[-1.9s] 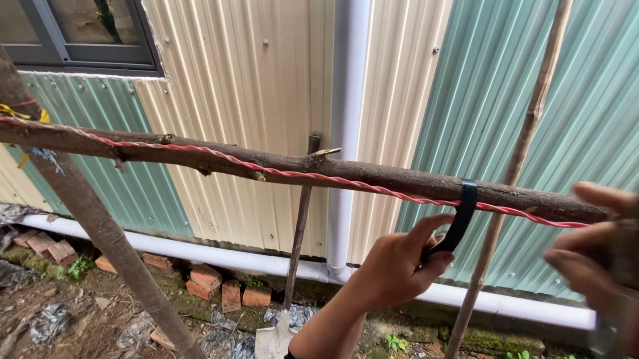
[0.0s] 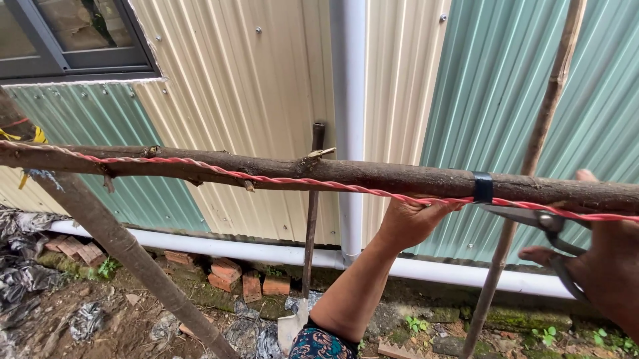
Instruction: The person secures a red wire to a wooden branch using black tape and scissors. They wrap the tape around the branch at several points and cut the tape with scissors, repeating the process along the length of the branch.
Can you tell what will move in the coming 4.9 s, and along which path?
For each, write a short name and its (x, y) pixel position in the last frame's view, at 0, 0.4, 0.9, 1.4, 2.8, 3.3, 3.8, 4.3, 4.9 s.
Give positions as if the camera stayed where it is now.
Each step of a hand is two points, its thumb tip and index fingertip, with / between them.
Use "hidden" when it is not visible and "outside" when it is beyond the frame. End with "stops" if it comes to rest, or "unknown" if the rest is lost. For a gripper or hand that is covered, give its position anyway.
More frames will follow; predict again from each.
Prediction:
black tape roll: hidden hidden (450, 274) (503, 230) outside outside hidden outside hidden
large metal scissors: (549, 223) (520, 216) (551, 246) (606, 302) outside outside hidden hidden hidden
left hand: (460, 202)/(466, 191) (452, 202)/(454, 189) (454, 293)/(462, 290) (494, 240)/(507, 240) unknown
right hand: (522, 257)/(581, 175) (497, 243)/(534, 175) (525, 262)/(553, 242) (575, 314)/(601, 295) outside outside unknown

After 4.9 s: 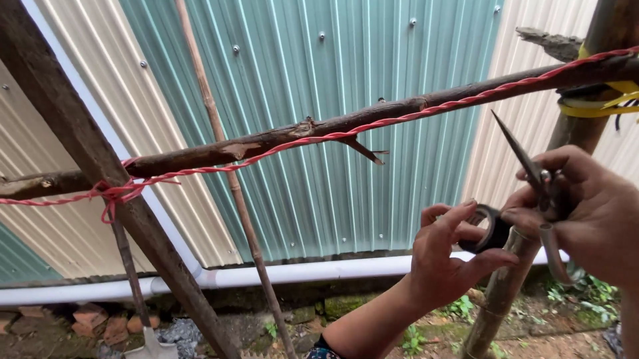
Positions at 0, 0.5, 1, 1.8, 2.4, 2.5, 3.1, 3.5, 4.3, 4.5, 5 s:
black tape roll: (484, 230) (507, 160) (497, 144) (478, 137) (466, 159) (473, 161) (470, 155) (468, 163) (476, 126) (477, 115) (467, 62)
large metal scissors: (546, 189) (598, 51) outside (454, 50) (449, 66) (443, 65) outside (503, 18) (535, 95) (538, 88) (578, 66)
left hand: (513, 267)/(472, 214) (528, 180)/(493, 135) (504, 159)/(475, 114) (483, 147)/(466, 122) (472, 150)/(447, 128) (480, 153)/(441, 106) (482, 147)/(451, 74) (483, 151)/(487, 104) (476, 131)/(486, 96) (475, 125)/(481, 113) (478, 81)/(477, 55)
right hand: (510, 223)/(527, 180) (559, 82)/(607, 22) outside (473, 80)/(452, 62) (470, 86)/(442, 78) (458, 90)/(436, 80) (487, 25)/outside (634, 38)/(632, 41) (511, 101)/(550, 78) (510, 96)/(554, 75) (540, 83)/(574, 62)

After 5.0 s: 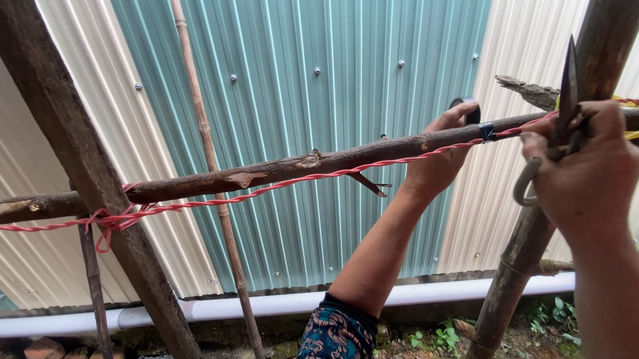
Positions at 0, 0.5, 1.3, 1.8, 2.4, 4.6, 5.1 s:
black tape roll: (465, 112) (484, 76) (527, 93) (508, 190) (488, 191) (473, 274) (446, 295)
large metal scissors: (565, 125) (497, 55) (582, 55) (547, 229) (601, 250) hidden (468, 133)
left hand: (476, 129)/(474, 106) (487, 109)/(477, 84) (494, 139)/(497, 113) (493, 155)/(503, 152) (477, 169)/(499, 163) (488, 262)/(479, 261) (459, 282)/(451, 286)
right hand: (532, 136)/(561, 121) (473, 95)/(494, 61) (509, 111)/(565, 46) (487, 221)/(544, 196) (566, 268)/(566, 196) unknown

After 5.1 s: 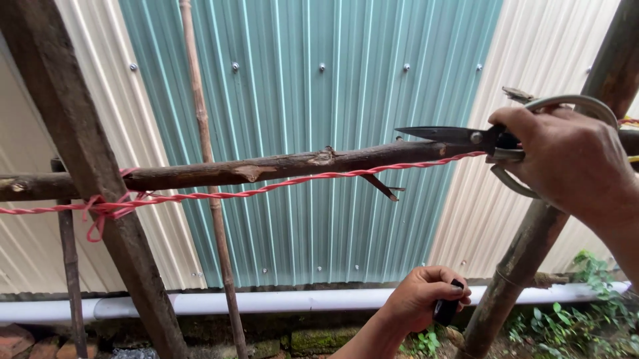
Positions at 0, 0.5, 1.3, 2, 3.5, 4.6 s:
black tape roll: (448, 303) (402, 220) (330, 239) hidden hidden (5, 322)
large metal scissors: (484, 140) (522, 157) (443, 146) (108, 177) (121, 163) (138, 211)
left hand: (462, 291)/(454, 295) (405, 216)/(399, 225) (331, 232)/(322, 241) (133, 280)/(121, 291) (95, 277)/(80, 306) (25, 314)/(16, 314)
right hand: (497, 152)/(497, 118) (495, 170)/(529, 132) (424, 170)/(432, 125) (126, 237)/(105, 158) (133, 189)/(138, 155) (115, 240)/(124, 189)

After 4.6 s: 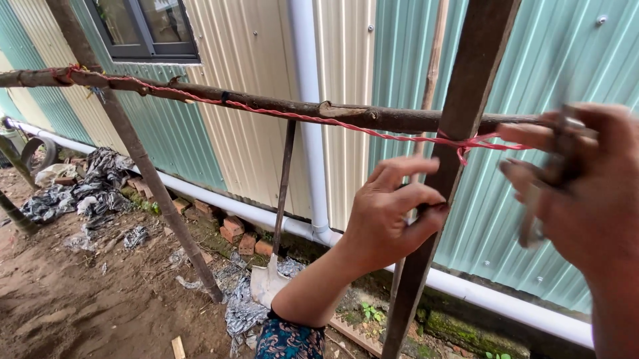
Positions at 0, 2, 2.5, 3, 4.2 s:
black tape roll: (427, 209) (345, 204) (366, 167) (391, 116) (418, 90)
large metal scissors: (559, 145) hidden (602, 307) (584, 232) hidden
left hand: (443, 208)/(436, 206) (337, 224)/(336, 164) (346, 160)/(352, 106) (381, 96)/(385, 77) (412, 81)/(427, 78)

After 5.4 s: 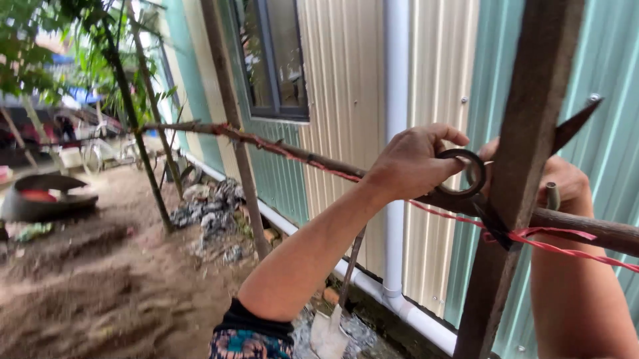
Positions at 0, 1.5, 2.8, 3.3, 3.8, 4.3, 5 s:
black tape roll: (458, 174) (485, 160) (552, 266) (542, 288) (535, 298) (482, 255) (469, 210)
large metal scissors: (551, 145) (548, 165) (593, 252) (601, 287) (602, 298) outside (479, 353)
left hand: (468, 162)/(464, 149) (514, 138)/(519, 139) (539, 246)/(542, 211) (553, 358)/(538, 315) (561, 324)/(538, 272) (466, 270)/(448, 214) (470, 250)/(466, 172)
right hand: (540, 193)/(478, 160) (515, 182)/(515, 169) (557, 266)/(546, 217) (551, 276)/(564, 259) (566, 287)/(557, 264) outside (475, 350)/(440, 331)

